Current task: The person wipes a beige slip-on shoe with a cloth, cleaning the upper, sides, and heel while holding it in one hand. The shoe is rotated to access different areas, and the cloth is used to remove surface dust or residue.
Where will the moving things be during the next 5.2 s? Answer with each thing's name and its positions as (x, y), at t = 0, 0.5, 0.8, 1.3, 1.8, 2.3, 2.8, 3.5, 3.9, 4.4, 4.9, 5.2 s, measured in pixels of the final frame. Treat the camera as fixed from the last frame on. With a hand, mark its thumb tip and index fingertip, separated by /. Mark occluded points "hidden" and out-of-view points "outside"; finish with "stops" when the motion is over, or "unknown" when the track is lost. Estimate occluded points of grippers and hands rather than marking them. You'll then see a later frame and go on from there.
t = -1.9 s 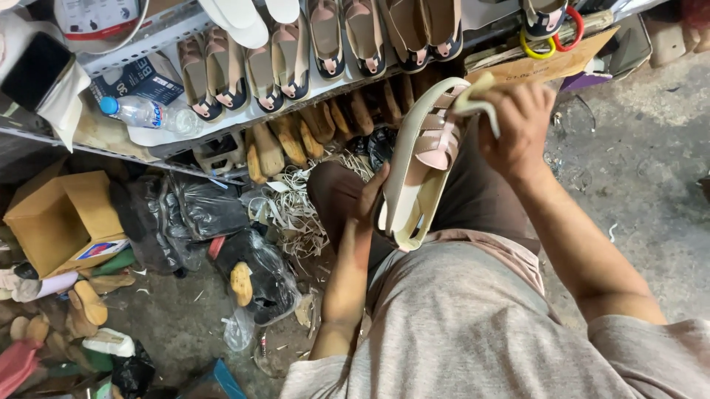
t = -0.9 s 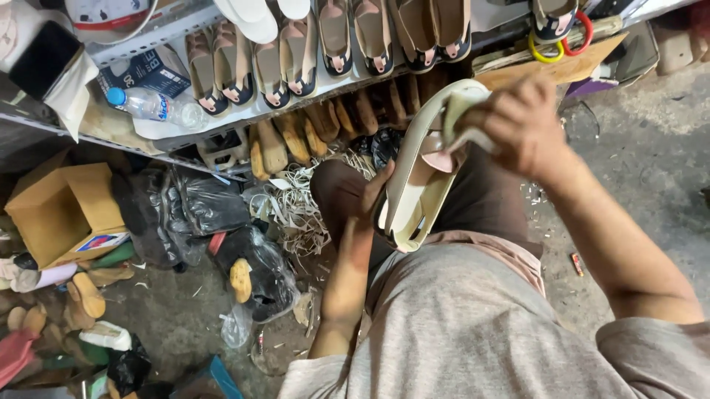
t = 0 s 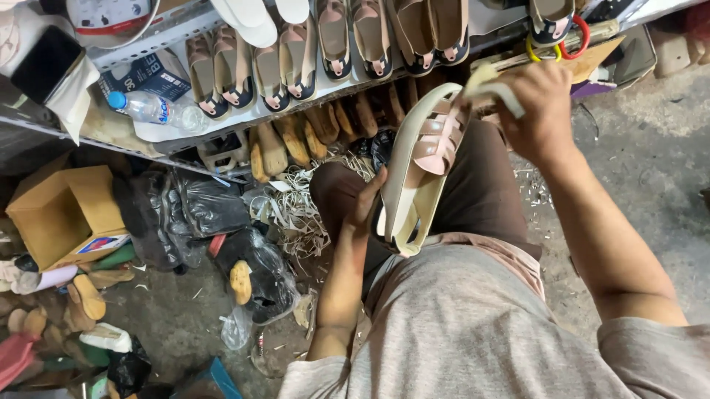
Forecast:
beige slip-on shoe with pink straps: (422, 168) (429, 173) (433, 167) (438, 179) (441, 194) (436, 187) (440, 181) (438, 179) (432, 167) (424, 157) (418, 152) (402, 131)
pale yellow wiping cloth: (486, 89) (464, 89) (454, 96) (439, 135) (432, 166) (429, 165) (440, 146) (429, 146) (449, 101) (489, 66) (478, 78) (421, 157)
left hand: (388, 169)/(425, 172) (406, 174)/(428, 160) (414, 171)/(428, 148) (427, 174)/(437, 151) (432, 180)/(435, 147) (431, 180)/(427, 141) (441, 184)/(437, 146) (420, 184)/(428, 154) (416, 183)/(420, 147) (397, 180)/(406, 153) (374, 175)/(409, 172) (360, 179)/(413, 153)
right hand: (487, 100)/(483, 83) (460, 100)/(467, 90) (451, 120)/(458, 106) (450, 155)/(452, 137) (435, 171)/(436, 148) (444, 172)/(436, 151) (450, 158)/(445, 142) (438, 162)/(426, 132) (453, 117)/(439, 105) (497, 86)/(480, 66) (490, 81)/(488, 95) (438, 176)/(420, 144)

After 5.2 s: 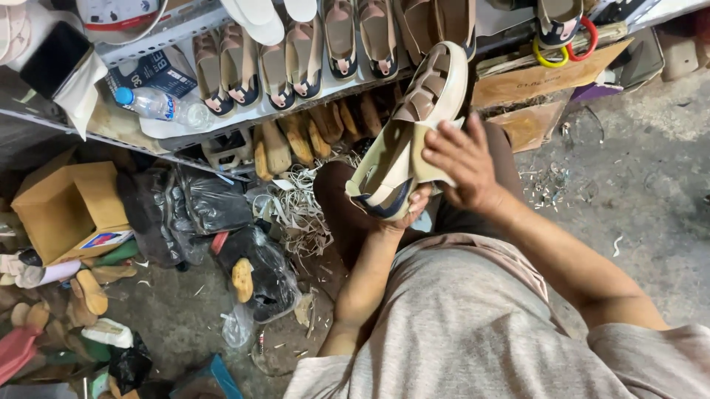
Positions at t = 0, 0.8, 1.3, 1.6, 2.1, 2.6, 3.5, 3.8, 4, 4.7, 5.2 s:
beige slip-on shoe with pink straps: (408, 131) (420, 135) (422, 137) (429, 157) (433, 153) (429, 150) (406, 133) (411, 134) (419, 140) (430, 145) (430, 142)
pale yellow wiping cloth: (427, 157) (451, 110) (480, 111) (441, 131) (473, 108) (483, 85) (438, 160) (524, 58) (464, 63) (456, 80) (442, 100)
left hand: (366, 178)/(419, 153) (386, 167)/(432, 149) (382, 156)/(419, 149) (402, 192)/(392, 162) (397, 183)/(401, 167) (385, 163)/(422, 161) (376, 160)/(415, 156) (376, 160)/(418, 155) (375, 159)/(418, 153) (393, 162)/(424, 158) (391, 159)/(423, 151)
right hand: (444, 177)/(427, 144) (455, 123)/(449, 106) (483, 112)/(473, 101) (463, 111)/(445, 112) (486, 113)/(467, 101) (483, 95)/(483, 77) (455, 174)/(443, 141) (529, 76)/(523, 53) (469, 82)/(470, 54) (470, 109)/(454, 83) (437, 121)/(439, 92)

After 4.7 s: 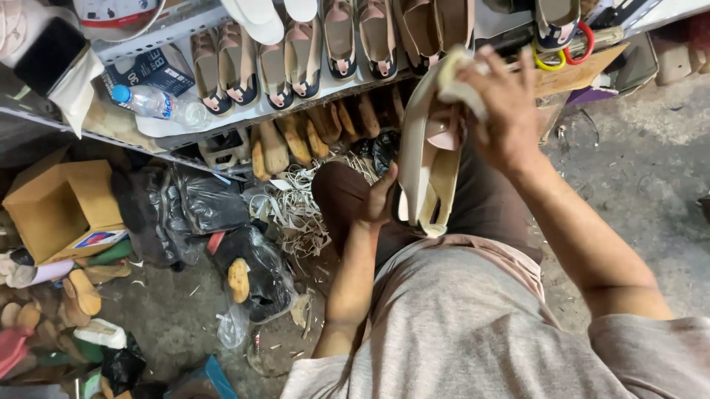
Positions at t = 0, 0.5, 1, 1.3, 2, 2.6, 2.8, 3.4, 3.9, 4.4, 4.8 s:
beige slip-on shoe with pink straps: (429, 146) (429, 143) (430, 136) (435, 128) (440, 116) (417, 110) (425, 109) (424, 111) (426, 119) (416, 118) (424, 116)
pale yellow wiping cloth: (457, 82) (442, 102) (435, 106) (431, 134) (432, 150) (498, 164) (478, 141) (458, 146) (494, 104) (456, 162) (436, 168)
left hand: (392, 163)/(424, 160) (391, 159)/(423, 153) (396, 146)/(425, 136) (399, 144)/(429, 129) (411, 140)/(426, 113) (387, 121)/(411, 103) (398, 118)/(418, 101) (399, 116)/(430, 107) (397, 125)/(434, 117) (390, 134)/(418, 124) (387, 134)/(422, 124)
right hand: (471, 112)/(455, 84) (438, 123)/(440, 94) (429, 138)/(426, 119) (431, 142)/(418, 123) (450, 171)/(426, 150) (504, 168)/(499, 152) (491, 153)/(485, 135) (467, 171)/(447, 151) (490, 127)/(488, 104) (469, 196)/(449, 158) (448, 188)/(427, 152)

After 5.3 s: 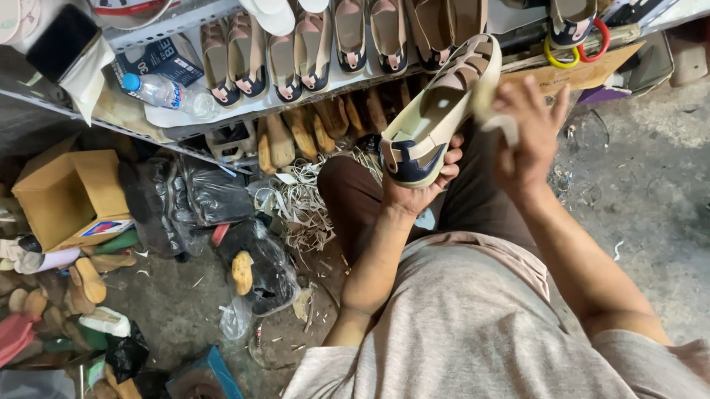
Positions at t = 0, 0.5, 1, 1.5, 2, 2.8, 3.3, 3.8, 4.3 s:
beige slip-on shoe with pink straps: (439, 111) (436, 110) (440, 110) (441, 118) (456, 128) (434, 142) (469, 103) (530, 3) outside
pale yellow wiping cloth: (490, 105) (449, 140) (446, 132) (467, 140) (538, 91) (491, 154) (471, 191) (508, 81) (510, 48)
left hand: (384, 137)/(447, 123) (388, 136)/(444, 125) (392, 137)/(444, 128) (418, 147)/(450, 144) (410, 150)/(437, 153) (385, 160)/(403, 156) (445, 129)/(457, 108) (394, 172)/(402, 165) (388, 170)/(397, 162)
right hand: (491, 129)/(483, 103) (461, 161)/(443, 134) (451, 159)/(442, 127) (473, 147)/(462, 129) (545, 108)/(535, 79) (503, 155)/(491, 148) (479, 201)/(474, 186) (526, 90)/(523, 84) (524, 44)/(523, 42)

